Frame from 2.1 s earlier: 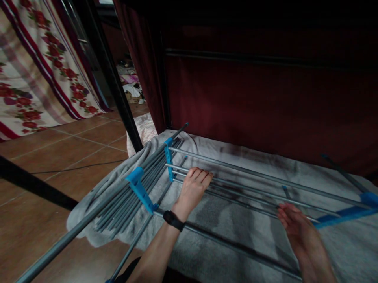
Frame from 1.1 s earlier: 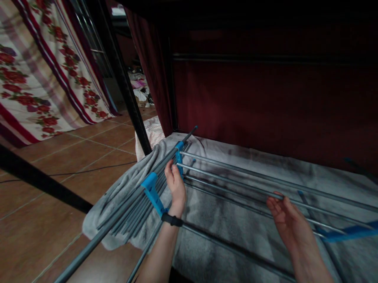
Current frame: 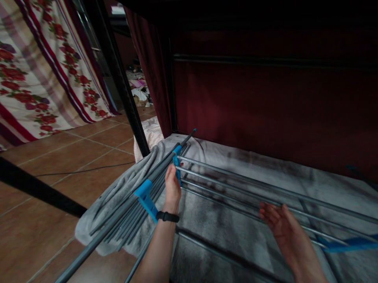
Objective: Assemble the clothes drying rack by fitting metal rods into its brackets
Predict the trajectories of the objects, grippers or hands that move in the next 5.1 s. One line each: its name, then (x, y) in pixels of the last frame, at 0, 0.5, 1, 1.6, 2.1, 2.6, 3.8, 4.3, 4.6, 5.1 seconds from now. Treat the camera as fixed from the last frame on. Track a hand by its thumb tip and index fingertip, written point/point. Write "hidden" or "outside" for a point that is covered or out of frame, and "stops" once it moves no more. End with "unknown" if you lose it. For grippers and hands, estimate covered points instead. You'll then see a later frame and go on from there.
rack side frame with blue brackets: (148, 203) (146, 202) (146, 203) (144, 202) (147, 200) (144, 199) (155, 198) (185, 198) (206, 197) (245, 196)
rack side frame with blue brackets: (354, 244) (354, 244) (354, 244) (354, 244) (354, 244) (354, 244) (354, 244) (354, 244) outside outside
gray metal rod: (263, 185) (263, 185) (263, 185) (263, 185) (263, 185) (263, 185) (242, 186) (240, 185) (240, 185) (244, 187)
gray metal rod: (257, 197) (252, 196) (248, 194) (246, 204) (248, 207) (247, 209) (233, 196) stops
right hand: (280, 204)/(268, 206) (208, 192)/(202, 179) (189, 174)/(179, 165) (185, 172)/(179, 164) (188, 175)/(183, 168) (186, 173)/(182, 171) (201, 176)/(194, 171) (316, 232)/(312, 221) (354, 243)/(377, 238) (352, 232)/(345, 225)

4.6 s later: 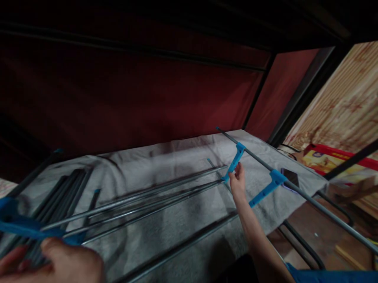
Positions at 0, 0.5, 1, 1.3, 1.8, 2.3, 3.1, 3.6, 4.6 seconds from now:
rack side frame with blue brackets: (77, 260) (140, 213) stops
rack side frame with blue brackets: (265, 192) (268, 188) (272, 185) (271, 186) (272, 185) (272, 184) (267, 187) stops
gray metal rod: (148, 193) (155, 190) (159, 189) (161, 187) (161, 187) (158, 187) stops
gray metal rod: (151, 207) (151, 207) (151, 207) (151, 207) (151, 207) (151, 207) (150, 201) (155, 200) (156, 200)
right hand: (232, 173)/(238, 163) (230, 168)/(228, 166) (232, 168)/(229, 165) (232, 169)/(230, 162) (231, 169)/(229, 162) (230, 170)/(228, 164) (229, 178)/(225, 173) stops

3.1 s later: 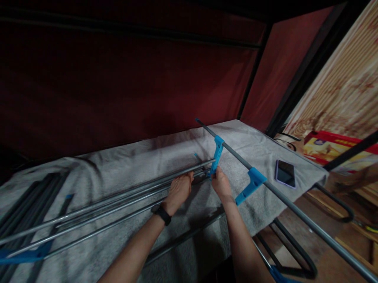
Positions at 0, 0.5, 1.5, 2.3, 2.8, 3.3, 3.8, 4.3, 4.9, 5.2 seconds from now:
rack side frame with blue brackets: (249, 189) (249, 189) (248, 188) (242, 191) (243, 188) stops
gray metal rod: (124, 195) (124, 195) (124, 195) (124, 195) (116, 196) (121, 195) (124, 195) (122, 197) (121, 200) (121, 200)
left hand: (192, 180)/(193, 180) (207, 173)/(210, 170) (209, 172)/(208, 174) (206, 172)/(208, 173) (199, 172)/(201, 160) (201, 167)/(203, 161) (201, 167)/(205, 161) (202, 167)/(206, 162) (195, 185)/(197, 180) (197, 181)/(198, 180)
right hand: (214, 176)/(211, 170) (214, 174)/(210, 169) (213, 175)/(209, 168) (212, 176)/(208, 170) (209, 169)/(209, 158) (212, 169)/(212, 157) (211, 170)/(209, 160) (210, 170)/(208, 161) (211, 176)/(208, 163) (212, 176)/(209, 165)

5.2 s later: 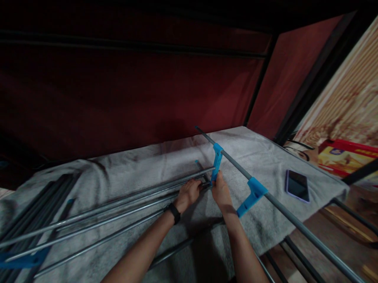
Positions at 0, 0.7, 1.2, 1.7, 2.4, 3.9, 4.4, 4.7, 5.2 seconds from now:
rack side frame with blue brackets: (24, 259) (24, 259) (24, 259) (24, 259) hidden hidden outside outside outside
rack side frame with blue brackets: (250, 200) (249, 198) (249, 198) (211, 182) stops
gray metal rod: (121, 216) (125, 215) (118, 220) (96, 236) stops
gray metal rod: (127, 229) (127, 229) (127, 229) (139, 228) (143, 228) (149, 218) (146, 217) (141, 219) (132, 221)
left hand: (200, 188)/(202, 187) (203, 184)/(205, 181) (203, 186)/(208, 180) (167, 231)/(175, 220) (35, 281)/(22, 272) unknown
right hand: (217, 185)/(214, 173) (217, 185)/(213, 175) (216, 184)/(212, 175) (219, 185)/(222, 174) (151, 229)/(145, 223) (151, 220)/(145, 218) (149, 222)/(144, 219) (149, 220)/(144, 217) (152, 218)/(148, 212)

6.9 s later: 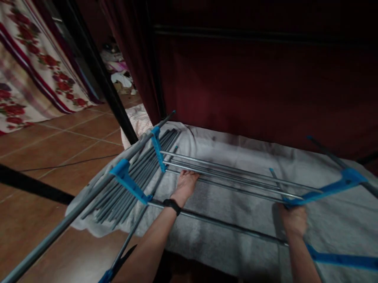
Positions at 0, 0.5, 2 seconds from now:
rack side frame with blue brackets: (356, 259) (338, 259) (343, 256)
left hand: (195, 180)/(201, 180) (182, 176)/(184, 174) (174, 172)/(162, 167)

